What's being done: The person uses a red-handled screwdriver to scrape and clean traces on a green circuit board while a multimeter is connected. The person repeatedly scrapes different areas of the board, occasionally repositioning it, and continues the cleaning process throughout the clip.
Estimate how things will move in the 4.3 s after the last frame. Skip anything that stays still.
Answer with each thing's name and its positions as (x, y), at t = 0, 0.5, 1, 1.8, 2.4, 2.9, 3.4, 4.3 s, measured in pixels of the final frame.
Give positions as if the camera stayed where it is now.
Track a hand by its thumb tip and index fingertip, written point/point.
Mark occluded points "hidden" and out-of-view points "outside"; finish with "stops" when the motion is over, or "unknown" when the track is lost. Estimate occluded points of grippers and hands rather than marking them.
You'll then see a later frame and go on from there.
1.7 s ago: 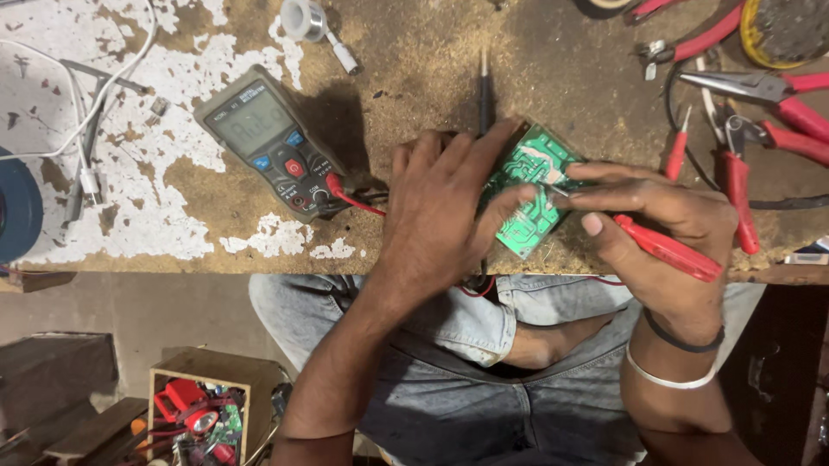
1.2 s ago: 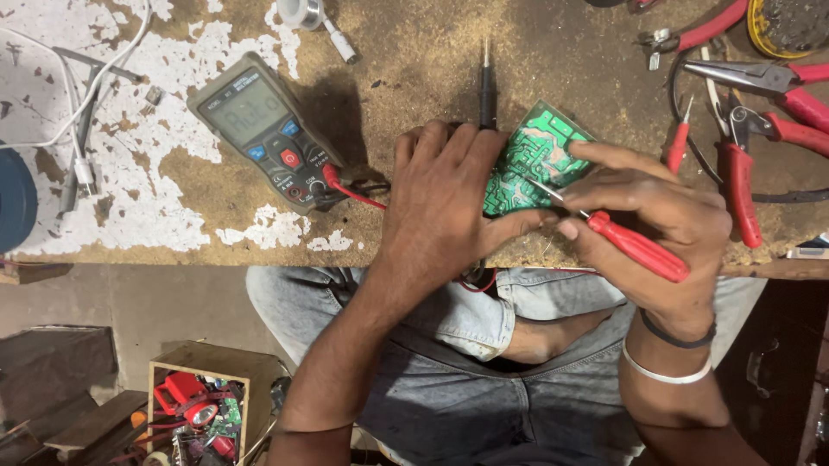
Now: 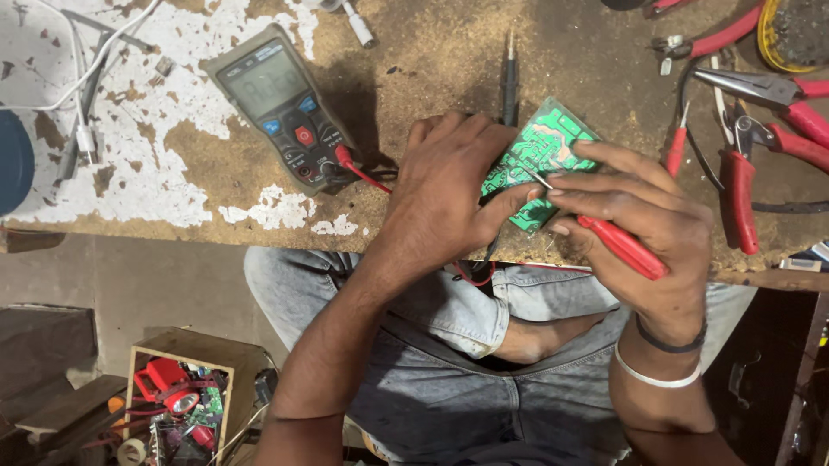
green circuit board: (539, 164) (538, 166) (549, 143) (545, 125) stops
red-handled screwdriver: (600, 228) (606, 222) (613, 213) (610, 196) (602, 189) stops
left hand: (538, 195)/(514, 137) (535, 195)/(511, 149) (540, 176)/(514, 120) (539, 152)/(515, 104) stops
right hand: (544, 226)/(552, 190) (543, 213)/(558, 189) (557, 190)/(566, 173) (566, 171)/(563, 155) (556, 170)/(556, 157) stops

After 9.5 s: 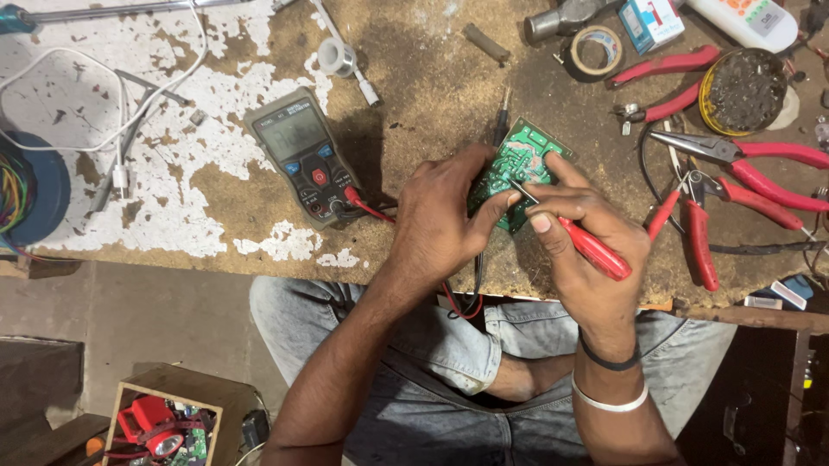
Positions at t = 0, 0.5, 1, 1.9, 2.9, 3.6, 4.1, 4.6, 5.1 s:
green circuit board: (519, 170) (521, 171) (521, 170) (524, 170) (516, 172) (512, 159) (514, 182) (487, 202) (457, 189)
red-handled screwdriver: (570, 229) (573, 225) (570, 229) (603, 222) (603, 231) (599, 231) (600, 238) (595, 245) (581, 238)
left hand: (517, 199)/(495, 159) (515, 198)/(495, 158) (516, 198)/(496, 156) (501, 184)/(487, 161) (475, 169)/(480, 151) (476, 177)/(464, 165) (518, 200)/(494, 132) (492, 208)/(480, 175) (453, 179)/(470, 128)
right hand: (529, 214)/(533, 206) (534, 213)/(537, 202) (529, 217)/(535, 205) (575, 203)/(591, 160) (579, 224)/(591, 177) (576, 227)/(573, 179) (574, 227)/(572, 180) (597, 235)/(557, 189) (583, 220)/(555, 212)

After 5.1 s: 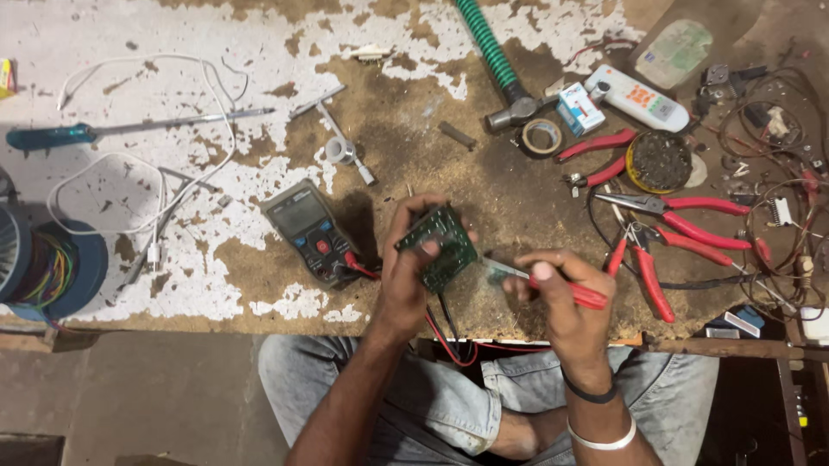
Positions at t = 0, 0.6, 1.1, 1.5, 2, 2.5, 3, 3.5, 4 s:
green circuit board: (439, 247) (443, 247) (447, 247) (447, 246) (448, 246) (448, 246) (436, 248) (453, 251) (455, 258)
red-handled screwdriver: (545, 282) (497, 308) (481, 315) (489, 302) (483, 310) (492, 296) (500, 295) (514, 306) (504, 309)
left hand: (434, 238)/(445, 201) (390, 209)/(453, 211) (401, 214)/(452, 213) (401, 209)/(460, 208) (402, 206)/(458, 207) (403, 207)/(453, 208) (385, 222)/(431, 211) (419, 240)/(454, 214) (419, 231)/(468, 223)
right hand: (542, 266)/(523, 263) (481, 303)/(479, 287) (465, 309)/(460, 294) (474, 298)/(472, 281) (462, 307)/(463, 291) (478, 295)/(474, 284) (489, 299)/(490, 278) (486, 305)/(490, 284) (475, 296)/(470, 289)

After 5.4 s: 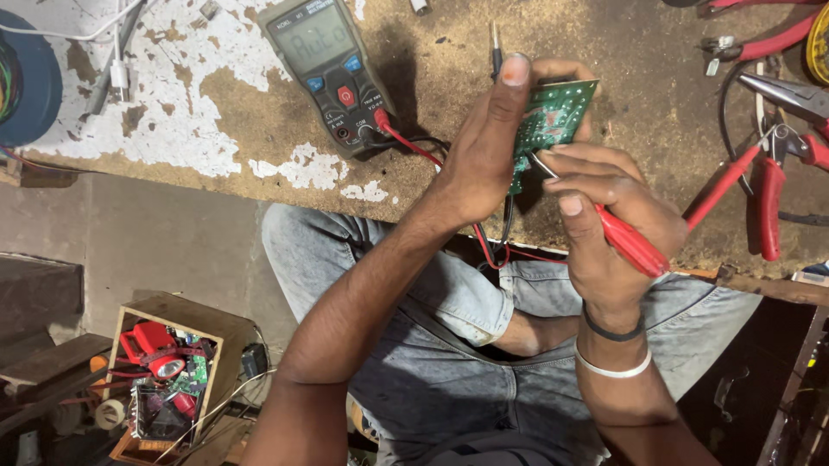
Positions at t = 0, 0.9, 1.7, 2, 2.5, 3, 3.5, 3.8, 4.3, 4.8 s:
green circuit board: (548, 127) (546, 129) (559, 94) (579, 68) (558, 101) (550, 125) (537, 127) (543, 124) stops
red-handled screwdriver: (601, 216) (604, 212) (622, 186) (618, 167) (611, 179) (623, 190) (611, 183) (614, 177) stops
left hand: (505, 72)/(585, 82) (499, 67)/(578, 73) (598, 109)/(563, 31) (584, 76)/outside (515, 41)/(578, 38) (504, 50)/(571, 57) (491, 40)/(586, 68) (497, 36)/(589, 71) (498, 45)/(587, 70) (498, 46)/(586, 72)
right hand: (560, 193)/(555, 184) (566, 189)/(556, 183) (583, 166)/(569, 151) (580, 153)/(580, 129) (573, 160)/(576, 131) (578, 168)/(596, 157) (569, 165)/(592, 153) stops

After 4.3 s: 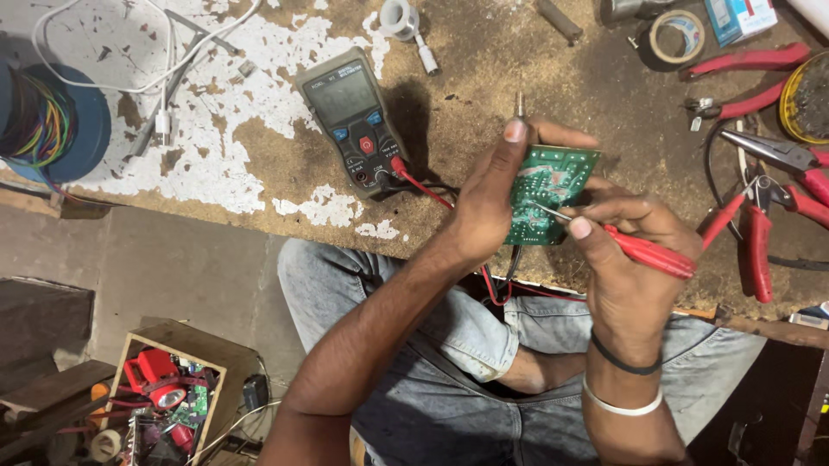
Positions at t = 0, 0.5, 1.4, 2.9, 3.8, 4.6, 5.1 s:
green circuit board: (549, 194) (548, 192) (546, 193) (530, 133) (551, 145) (564, 156) (572, 155)
red-handled screwdriver: (614, 239) (613, 237) (620, 237) (656, 224) (628, 226) stops
left hand: (508, 123)/(586, 143) (508, 124)/(586, 144) (509, 124)/(584, 145) (537, 176)/(490, 67) (589, 190)/(523, 81) (578, 206)/(560, 99) (565, 183)/(556, 100)
right hand: (577, 224)/(592, 215) (576, 222)/(591, 215) (578, 219)/(594, 210) (656, 210)/(634, 184) (591, 219)/(621, 188) (603, 207)/(601, 199) (596, 207)/(588, 210)

